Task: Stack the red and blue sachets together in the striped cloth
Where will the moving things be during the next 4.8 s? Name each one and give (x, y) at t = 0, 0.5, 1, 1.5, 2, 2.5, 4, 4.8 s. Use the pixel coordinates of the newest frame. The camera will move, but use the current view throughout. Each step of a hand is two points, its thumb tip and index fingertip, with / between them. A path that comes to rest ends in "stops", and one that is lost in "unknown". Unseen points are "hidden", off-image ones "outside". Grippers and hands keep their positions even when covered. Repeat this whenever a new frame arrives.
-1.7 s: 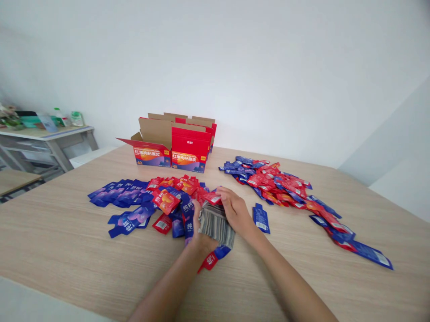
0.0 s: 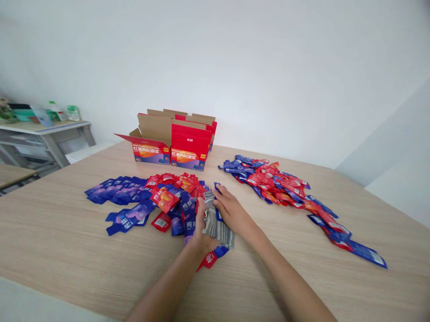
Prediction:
striped cloth bundle: (216, 224) (205, 202) (210, 209) (218, 221) (207, 199) (208, 205) (198, 208) (201, 202)
blue sachet: (218, 199) (218, 200) (213, 212) (220, 196) (200, 208) (209, 208) (210, 195) (211, 215)
left hand: (205, 197)/(221, 193) (191, 193)/(208, 195) (196, 196)/(215, 192) (206, 200)/(227, 197) (185, 191)/(201, 200) (193, 194)/(206, 203) (185, 191)/(198, 193) (190, 189)/(204, 194)
right hand: (214, 201)/(211, 190) (188, 237)/(202, 198) (196, 231)/(204, 193) (217, 201)/(214, 182) (199, 220)/(192, 200) (190, 235)/(199, 196) (209, 209)/(208, 197) (202, 236)/(205, 199)

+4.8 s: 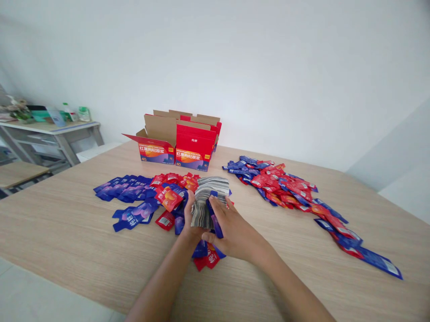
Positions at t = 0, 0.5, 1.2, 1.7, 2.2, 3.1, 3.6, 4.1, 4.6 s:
striped cloth bundle: (205, 201) (209, 207) (209, 207) (214, 207) (206, 197) (201, 202) (222, 215) (183, 191) hidden
blue sachet: (214, 215) (220, 208) (216, 211) (220, 201) (208, 213) (212, 208) (228, 194) hidden hidden
left hand: (194, 188)/(207, 194) (203, 193)/(217, 194) (199, 193)/(217, 186) (212, 206)/(212, 195) unknown
right hand: (205, 235)/(208, 199) (206, 228)/(212, 191) (200, 240)/(211, 192) (205, 225)/(216, 186) (197, 235)/(204, 195) (219, 202)/(212, 188) (238, 187)/(231, 180) (220, 193)/(213, 188) (279, 206)/(299, 191)

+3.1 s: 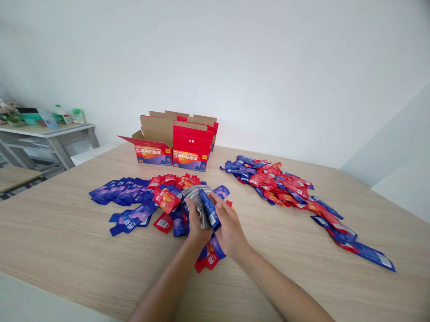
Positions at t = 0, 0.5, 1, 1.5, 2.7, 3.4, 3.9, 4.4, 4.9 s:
striped cloth bundle: (199, 203) (221, 215) (181, 193) hidden (218, 206) (232, 218) (220, 216) (211, 207) (218, 201)
blue sachet: (210, 209) (226, 194) hidden hidden hidden hidden hidden hidden hidden
blue sachet: hidden hidden hidden hidden (288, 197) (302, 238) (222, 191) (205, 193) (200, 200)
left hand: (190, 197)/(207, 188) (213, 202)/(229, 200) (176, 198)/(205, 190) unknown
right hand: (217, 203)/(210, 189) (236, 186)/(229, 180) (218, 193)/(211, 188) (276, 204)/(296, 189) (280, 204)/(278, 195) (309, 242)/(294, 227) (225, 197)/(218, 183) (202, 219)/(199, 191) (203, 218)/(194, 197)

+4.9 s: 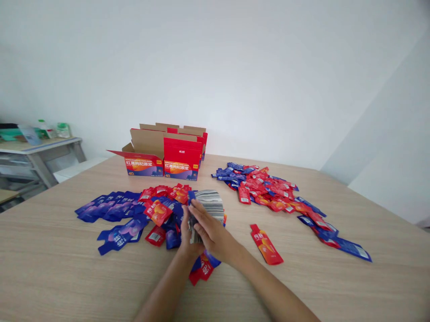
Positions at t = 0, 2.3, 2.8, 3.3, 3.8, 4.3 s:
striped cloth bundle: (209, 209) (217, 208) (208, 218) (211, 214) (203, 211) (199, 215)
blue sachet: (191, 210) (202, 211) (201, 200) (204, 212) (202, 218) (211, 215)
left hand: (188, 207)/(197, 207) (194, 210)/(198, 200) (192, 206)/(209, 203) (195, 208)/(212, 204) (187, 203)/(203, 206) (183, 201)/(199, 197)
right hand: (194, 228)/(186, 208) (190, 243)/(201, 197) (202, 219)/(195, 202) (197, 221)/(198, 201) (190, 239)/(195, 211) (211, 222)/(199, 203)

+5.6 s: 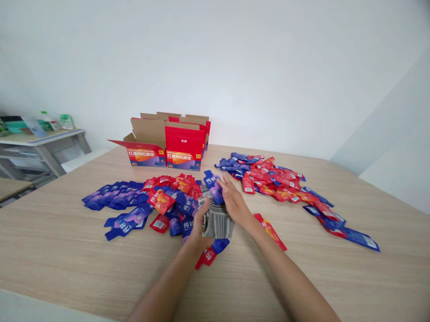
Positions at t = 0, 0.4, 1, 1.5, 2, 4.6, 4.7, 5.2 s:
striped cloth bundle: (217, 219) (201, 208) (215, 213) (213, 209) (210, 220) (202, 196) (200, 195) (212, 214)
blue sachet: (214, 188) (187, 191) hidden hidden hidden hidden hidden hidden
red sachet: (248, 183) (247, 184) (244, 196) (235, 181) (212, 195) (201, 230) (201, 233) (210, 195)
right hand: (223, 188)/(214, 181) (242, 193)/(243, 188) (242, 201)/(247, 194) (235, 181)/(233, 173) (202, 218)/(204, 187) (192, 264)/(188, 204) (197, 259)/(187, 209) (202, 214)/(206, 184)

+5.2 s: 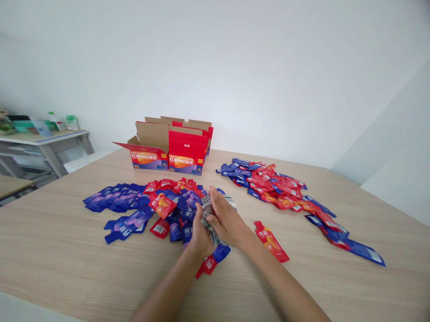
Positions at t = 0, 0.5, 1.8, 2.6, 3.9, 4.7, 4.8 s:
striped cloth bundle: (214, 220) (205, 204) (213, 222) (221, 233) (199, 208) (221, 232) (219, 232)
red sachet: (271, 242) (271, 242) (271, 242) (271, 242) hidden (224, 209) (221, 205)
red sachet: (213, 200) (194, 214) (219, 200) (228, 189) hidden hidden hidden
right hand: (204, 219)/(209, 189) (196, 233)/(183, 215) (214, 203)/(216, 186) (212, 201)/(216, 187) unknown

